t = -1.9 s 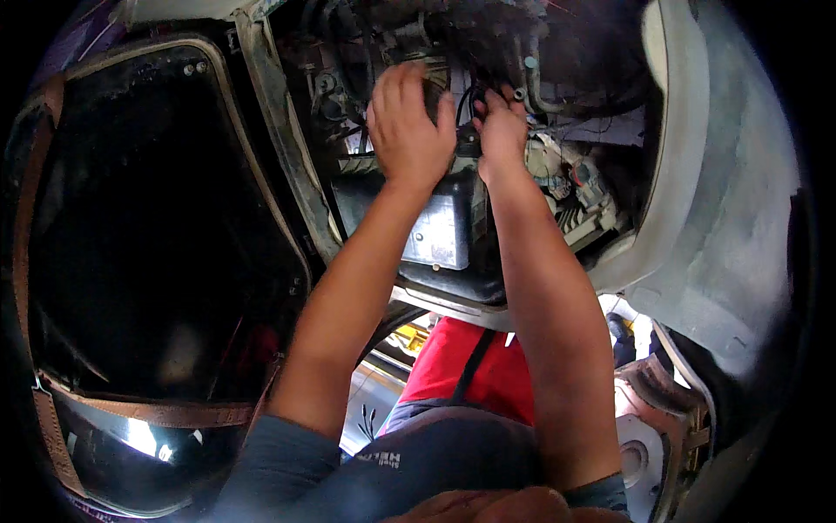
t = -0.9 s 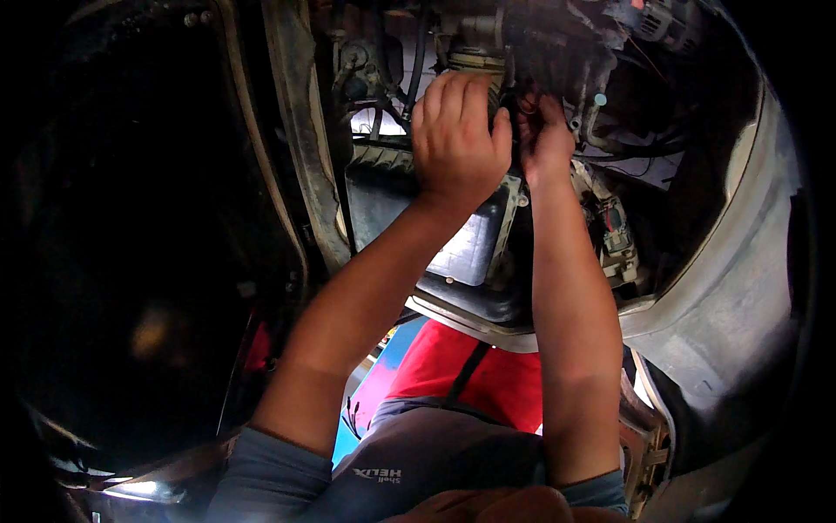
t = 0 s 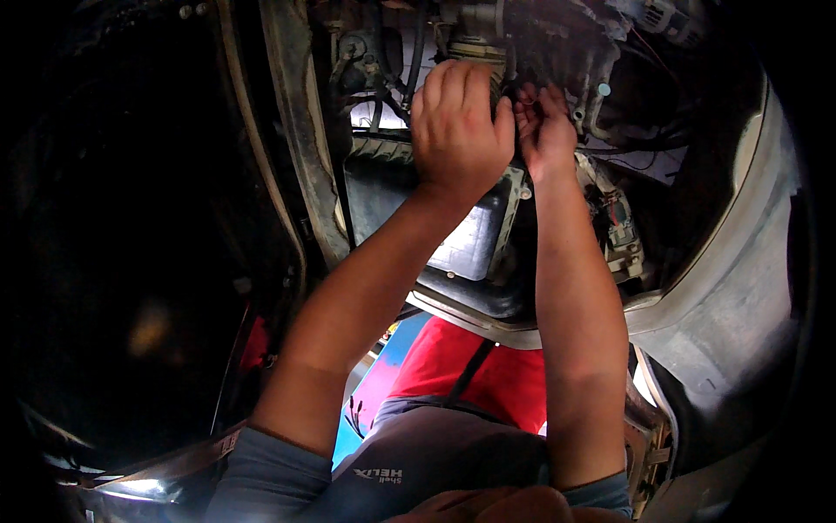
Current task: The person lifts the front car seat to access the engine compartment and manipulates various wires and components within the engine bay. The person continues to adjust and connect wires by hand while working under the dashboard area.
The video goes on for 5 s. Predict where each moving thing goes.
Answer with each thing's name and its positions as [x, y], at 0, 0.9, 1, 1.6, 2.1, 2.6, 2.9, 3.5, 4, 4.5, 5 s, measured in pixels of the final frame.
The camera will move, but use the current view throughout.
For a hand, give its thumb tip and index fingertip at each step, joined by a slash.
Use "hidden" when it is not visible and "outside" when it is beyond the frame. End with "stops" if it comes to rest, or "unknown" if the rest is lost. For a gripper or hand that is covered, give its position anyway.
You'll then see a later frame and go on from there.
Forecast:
right hand: [544, 91]/[545, 83] [539, 98]/[540, 93] [536, 100]/[537, 92] [531, 108]/[530, 100] [534, 98]/[533, 92] [540, 85]/[537, 86] [544, 88]/[542, 85] [539, 92]/[539, 85] [541, 81]/[528, 79] [531, 84]/[523, 79] [524, 80]/[540, 74]

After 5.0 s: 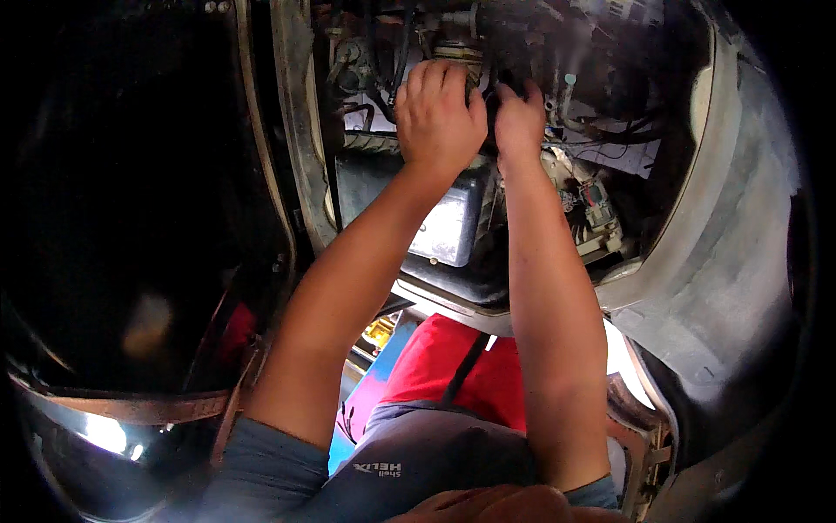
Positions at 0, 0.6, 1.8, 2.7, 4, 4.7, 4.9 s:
black engine wire: [498, 89] [506, 106] stops
left hand: [474, 91]/[459, 72] [476, 80]/[461, 62] [511, 308]/[497, 298] [502, 305]/[501, 298] [504, 304]/[506, 294] [507, 297]/[507, 286] [510, 299]/[510, 292]
right hand: [502, 81]/[518, 78] [631, 191]/[637, 167] [644, 134]/[659, 114] [636, 163]/[649, 152] [627, 177]/[637, 173] [627, 169]/[636, 161] [637, 182]/[637, 167]

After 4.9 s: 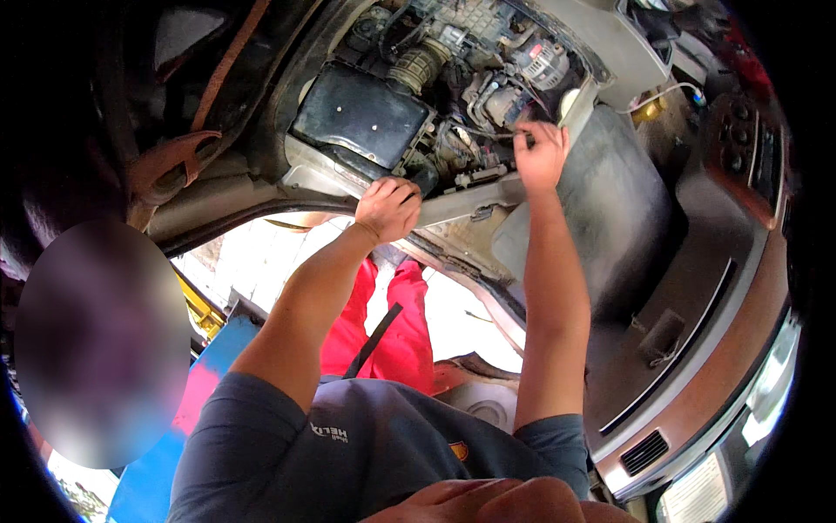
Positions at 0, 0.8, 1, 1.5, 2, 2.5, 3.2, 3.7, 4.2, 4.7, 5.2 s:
left hand: [417, 207]/[418, 199] [417, 201]/[417, 195] [413, 204]/[414, 197] [407, 214]/[412, 206] [410, 221]/[413, 213] [400, 212]/[403, 203] [415, 201]/[414, 193] [321, 314]/[320, 294] [302, 308]/[301, 295] [299, 307]/[297, 303] [304, 297]/[303, 290]
right hand: [522, 133]/[523, 127] [448, 292]/[448, 289] [549, 189]/[556, 183] [541, 134]/[553, 119] [541, 134]/[552, 121] [534, 136]/[546, 125] [429, 286]/[438, 276] [377, 332]/[384, 325] [401, 335]/[417, 325] [410, 310]/[422, 310] [496, 218]/[493, 218]

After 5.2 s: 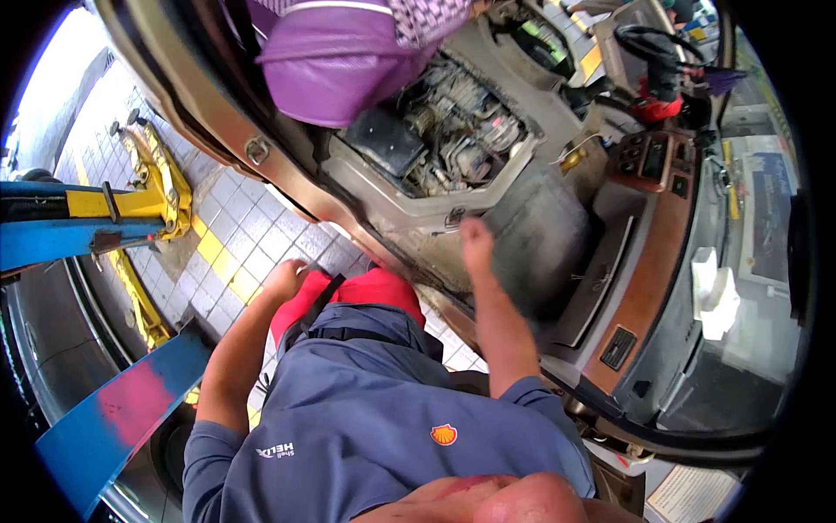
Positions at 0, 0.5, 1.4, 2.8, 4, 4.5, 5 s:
left hand: [307, 272]/[304, 269] [414, 135]/[407, 131] [419, 94]/[414, 102] [413, 97]/[403, 104] stops
right hand: [467, 226]/[465, 226] [502, 168]/[524, 176] stops

